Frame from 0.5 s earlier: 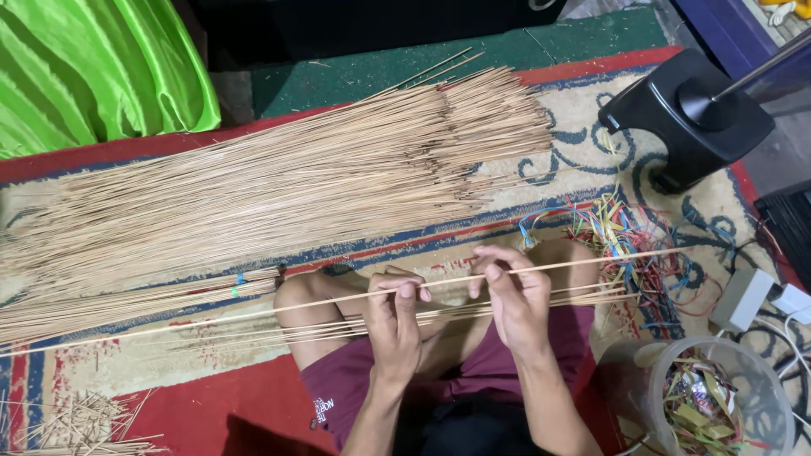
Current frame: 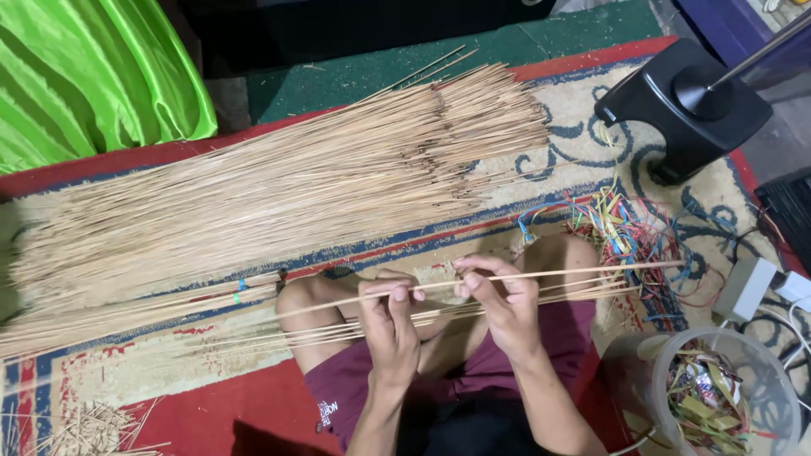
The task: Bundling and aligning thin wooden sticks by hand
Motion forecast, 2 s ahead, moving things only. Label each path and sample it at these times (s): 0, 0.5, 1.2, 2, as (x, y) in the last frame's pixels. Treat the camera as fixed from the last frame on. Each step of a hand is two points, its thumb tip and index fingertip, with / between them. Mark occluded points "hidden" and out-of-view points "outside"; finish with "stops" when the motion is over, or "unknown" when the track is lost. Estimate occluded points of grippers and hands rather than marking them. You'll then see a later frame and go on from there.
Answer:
long thin wooden stick: (357, 298) (314, 301) (321, 301) (288, 309)
right hand: (467, 277)/(458, 265) (474, 270)/(461, 272) (472, 268)/(480, 234) (460, 281)/(458, 265)

